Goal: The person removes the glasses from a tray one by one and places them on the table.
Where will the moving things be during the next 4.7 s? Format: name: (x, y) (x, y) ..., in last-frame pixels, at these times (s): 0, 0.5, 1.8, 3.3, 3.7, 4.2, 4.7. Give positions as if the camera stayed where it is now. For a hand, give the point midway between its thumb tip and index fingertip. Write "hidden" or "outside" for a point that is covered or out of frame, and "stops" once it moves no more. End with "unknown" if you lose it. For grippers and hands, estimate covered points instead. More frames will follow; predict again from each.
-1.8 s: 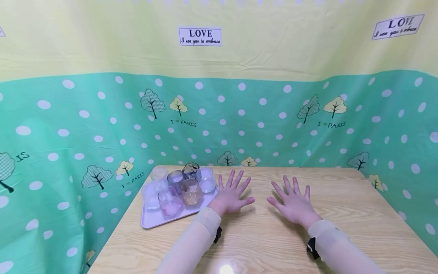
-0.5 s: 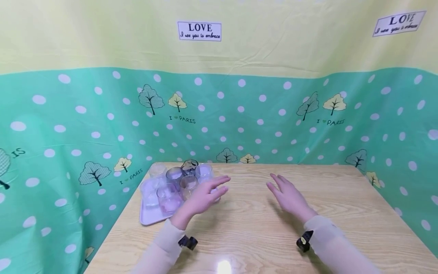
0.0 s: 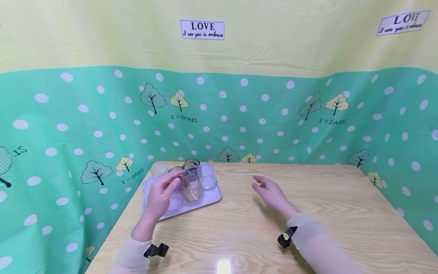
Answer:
lavender plastic tray: (181, 197) (181, 197) (181, 198) (198, 188) stops
clear glass tumbler: (207, 176) (207, 176) (208, 175) (222, 178) stops
amber glass tumbler: (192, 189) (192, 189) (193, 188) (205, 187) (206, 185) stops
dark faceted glass tumbler: (192, 167) (192, 167) (192, 167) (212, 166) (213, 164) stops
left hand: (178, 176) (137, 181) (141, 215) (155, 200) (157, 198) stops
right hand: (252, 181) (223, 189) (216, 192) (229, 196) stops

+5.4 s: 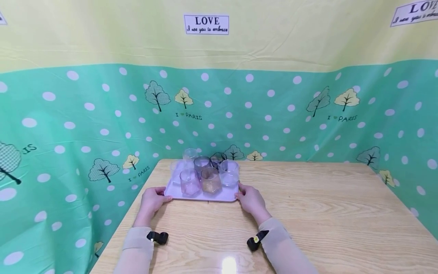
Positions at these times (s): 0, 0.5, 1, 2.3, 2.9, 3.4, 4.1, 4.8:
clear glass tumbler: (229, 174) (229, 174) (229, 174) (230, 172) (230, 173) (230, 173) (232, 172) (255, 166)
right hand: (235, 189) (235, 189) (237, 175) (226, 168) unknown

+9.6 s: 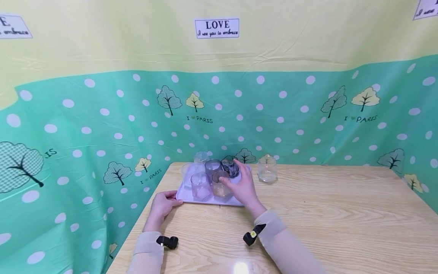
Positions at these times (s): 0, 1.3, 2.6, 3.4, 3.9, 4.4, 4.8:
right hand: (225, 170) (220, 180) (221, 181) unknown

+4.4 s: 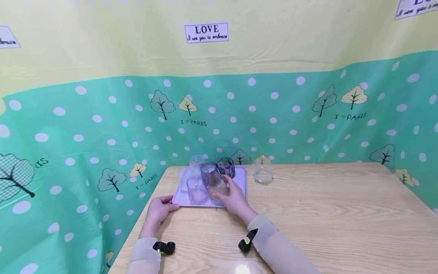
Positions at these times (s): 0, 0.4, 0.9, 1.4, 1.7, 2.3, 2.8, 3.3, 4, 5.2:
amber glass tumbler: (218, 188) (218, 188) (224, 190) (242, 191) (258, 192) (293, 180) (288, 176) (287, 173) stops
right hand: (217, 184) (216, 185) (222, 185) (242, 186) (258, 188) (295, 174) (290, 170) (291, 168) (291, 169) (293, 173)

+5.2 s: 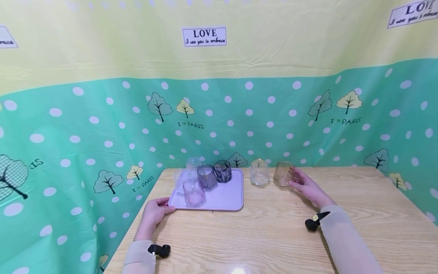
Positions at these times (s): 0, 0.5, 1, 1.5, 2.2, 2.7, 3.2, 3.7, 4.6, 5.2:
right hand: (289, 176) (290, 176) (290, 175) (294, 170) (288, 172) (267, 175) (237, 180) (228, 177) (223, 169) (222, 168)

